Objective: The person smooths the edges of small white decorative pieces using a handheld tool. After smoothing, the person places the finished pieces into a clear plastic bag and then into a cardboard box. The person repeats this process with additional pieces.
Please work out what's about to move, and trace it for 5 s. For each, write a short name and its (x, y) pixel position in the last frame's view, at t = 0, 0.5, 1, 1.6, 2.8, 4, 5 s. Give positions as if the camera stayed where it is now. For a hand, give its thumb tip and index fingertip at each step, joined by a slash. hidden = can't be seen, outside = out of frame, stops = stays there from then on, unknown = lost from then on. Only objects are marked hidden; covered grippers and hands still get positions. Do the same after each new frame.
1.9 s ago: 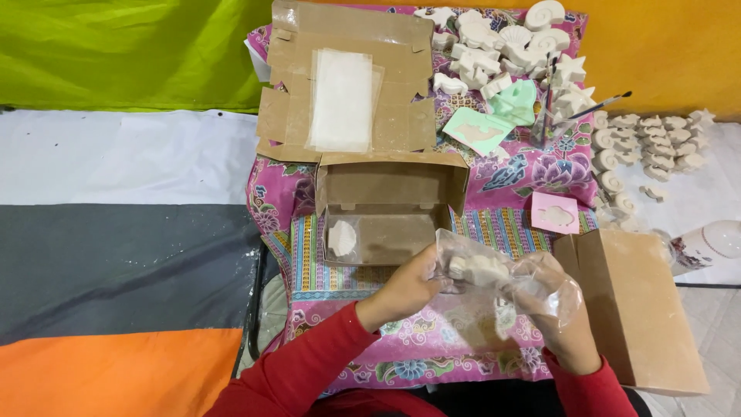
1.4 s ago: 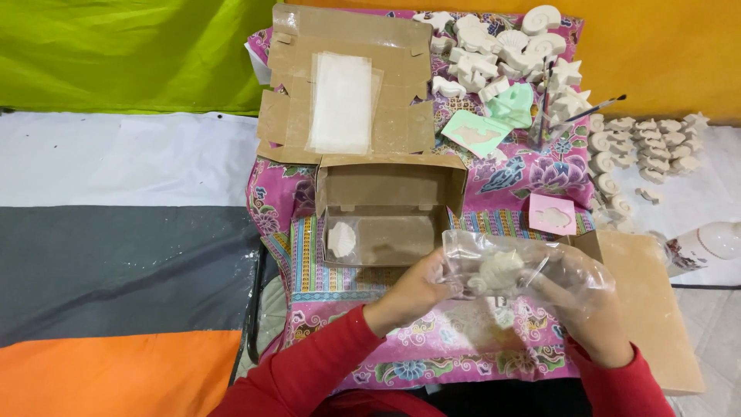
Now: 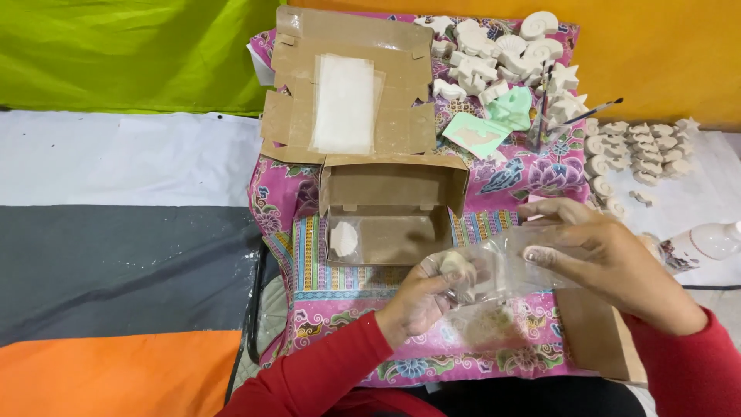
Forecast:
clear plastic bag: (504, 266) (501, 251) (487, 223) (490, 238) (392, 100) (368, 126) (372, 126)
white plaster fish piece: (457, 270) (450, 264) (445, 260) (444, 265) (391, 133) (366, 104) (367, 105)
left hand: (465, 275)/(473, 251) (452, 278)/(450, 251) (445, 270)/(442, 247) (441, 276)/(444, 248) (376, 90)/(375, 85) (345, 138)/(352, 141) (353, 148)/(358, 139)
right hand: (530, 258)/(511, 250) (526, 236)/(521, 226) (602, 233)/(603, 178) (554, 253)/(552, 231) (405, 78)/(398, 85) (402, 143)/(385, 139) (391, 141)/(383, 134)

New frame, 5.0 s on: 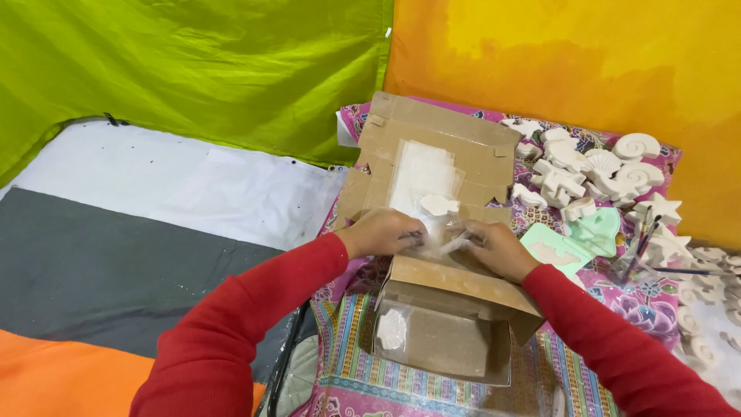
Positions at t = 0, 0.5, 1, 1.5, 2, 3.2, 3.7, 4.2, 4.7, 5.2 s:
clear plastic bag: (440, 226) (440, 221) (439, 223) (439, 223) (439, 223) (439, 220) (441, 228) (436, 226) (437, 208) (438, 209)
white plaster fish piece: (439, 205) (438, 205) (439, 205) (440, 206) (439, 206) (438, 220) (439, 219) (435, 216) (438, 188) (438, 189)
left hand: (417, 243)/(422, 235) (418, 230)/(423, 223) (420, 247)/(425, 228) (417, 250)/(419, 234) (419, 245)/(419, 234) (420, 207)/(418, 203) (424, 224)/(422, 235) (413, 223)/(416, 212) (426, 221)/(412, 205) (427, 223)/(421, 213)
right hand: (457, 246)/(449, 236) (462, 235)/(464, 223) (463, 250)/(459, 229) (459, 251)/(454, 238) (465, 252)/(460, 246) (463, 214)/(459, 218) (468, 219)/(464, 237) (458, 231)/(457, 214) (449, 234)/(456, 215) (450, 240)/(453, 230)

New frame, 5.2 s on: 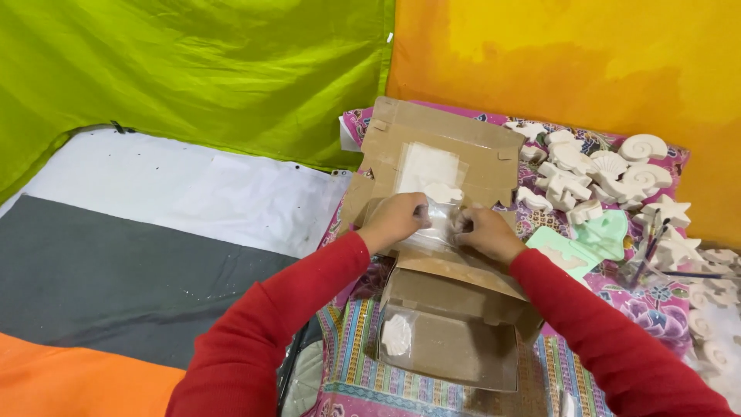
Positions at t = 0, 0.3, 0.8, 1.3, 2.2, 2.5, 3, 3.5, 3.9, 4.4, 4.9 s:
clear plastic bag: (441, 213) (439, 211) (437, 211) (438, 211) (443, 210) (444, 212) (446, 213) (450, 218) (465, 247) (476, 320) (465, 359)
white plaster fish piece: (441, 193) (440, 193) (441, 193) (442, 193) (441, 208) (443, 209) (446, 212) (448, 216) (470, 244) (480, 321) (468, 361)
left hand: (430, 227)/(424, 218) (425, 227)/(418, 194) (413, 225)/(413, 218) (410, 232)/(414, 230) (421, 194)/(418, 193) (427, 193)/(423, 190) (437, 220)/(429, 203) (438, 226)/(437, 206) (467, 222)/(469, 225) (425, 300)/(425, 273) (428, 332)/(420, 308)
right hand: (454, 244)/(457, 234) (459, 229)/(466, 218) (450, 236)/(453, 225) (450, 249)/(452, 237) (466, 206)/(465, 211) (466, 209)/(466, 211) (464, 210)/(462, 212) (472, 211)/(468, 212) (487, 227)/(476, 214) (487, 327)/(489, 301) (464, 364)/(471, 347)

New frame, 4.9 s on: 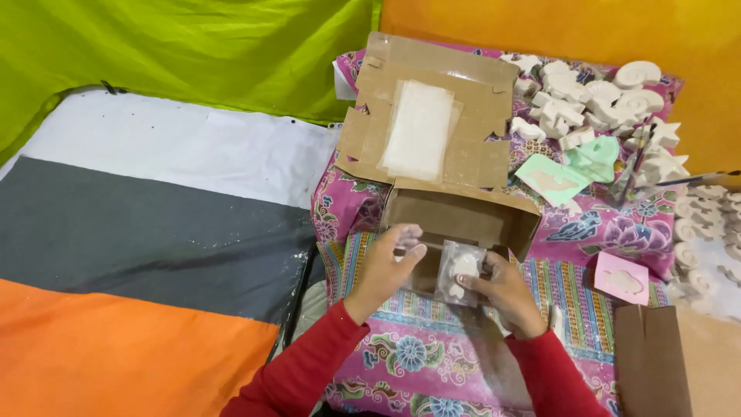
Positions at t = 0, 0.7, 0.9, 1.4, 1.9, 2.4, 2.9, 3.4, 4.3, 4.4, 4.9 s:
clear plastic bag: (461, 273) (430, 266) stops
white plaster fish piece: (463, 275) (429, 264) stops
left hand: (425, 248)/(417, 230) (385, 252)/(381, 244) (385, 254)/(384, 247) (390, 258)/(386, 251) (384, 195)/(380, 191) (380, 163)/(374, 145) (398, 163)/(386, 148) (453, 165)/(442, 112) (459, 235)/(456, 243) (435, 260)/(438, 264) (388, 253)/(395, 261)
right hand: (460, 279)/(467, 266) (430, 264)/(447, 257) (429, 275)/(436, 260) (426, 268)/(434, 255) (501, 251)/(486, 237) (504, 176)/(507, 170) (470, 192)/(473, 179) (501, 166)/(515, 159) (563, 127)/(575, 136) (578, 117)/(580, 114) (562, 119)/(555, 112)

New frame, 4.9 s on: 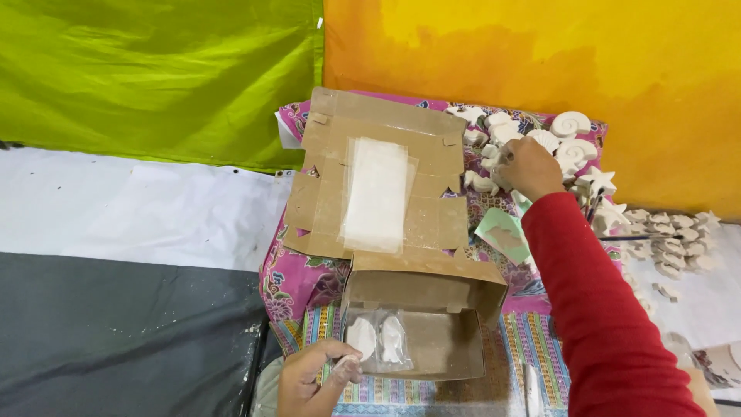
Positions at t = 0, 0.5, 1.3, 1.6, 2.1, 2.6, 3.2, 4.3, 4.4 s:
white plaster dolphin piece: (505, 154) (506, 149) (460, 368) (444, 407) (474, 393) (492, 397) (494, 397) (493, 384) (486, 372)
white-handled craft knife: (531, 392) (531, 392) (531, 392) (531, 392) (533, 388) outside outside outside outside
left hand: (353, 355)/(361, 358) (341, 358)/(353, 359) (451, 408)/(431, 350) (441, 409)/(433, 380) (458, 393)/(452, 385) (474, 399)/(475, 387) (482, 394)/(482, 386) (478, 381)/(481, 372) (474, 373)/(473, 366)
right hand: (513, 172)/(505, 165) (498, 152)/(507, 147) (496, 379)/(488, 372) (506, 414)/(517, 394) (534, 402)/(542, 401) outside/(521, 412) outside/(514, 411) outside outside/(538, 413)

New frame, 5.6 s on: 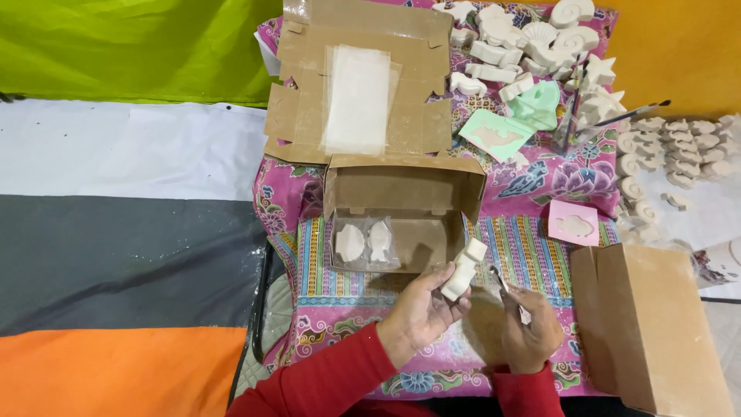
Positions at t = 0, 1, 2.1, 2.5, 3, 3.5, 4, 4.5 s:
white plaster dolphin piece: (463, 270) (459, 274) (451, 272) (450, 269) (450, 268) (448, 267) (440, 258) (444, 264)
white-handled craft knife: (511, 295) (509, 281) (485, 284) (623, 280) (582, 271) (470, 284) (635, 288) (467, 262)
left hand: (449, 268)/(460, 267) (438, 253)/(472, 276) (441, 260)/(459, 272) (441, 265)/(453, 257) (439, 265)/(453, 260) (437, 255)/(452, 274) (421, 247)/(441, 241) (438, 255)/(447, 260)
right hand: (506, 293)/(513, 294) (511, 288)/(517, 271) (494, 286)/(495, 270) (624, 285)/(645, 277) (570, 278)/(589, 267) (479, 293)/(469, 277) (628, 288)/(647, 272) (465, 267)/(473, 257)

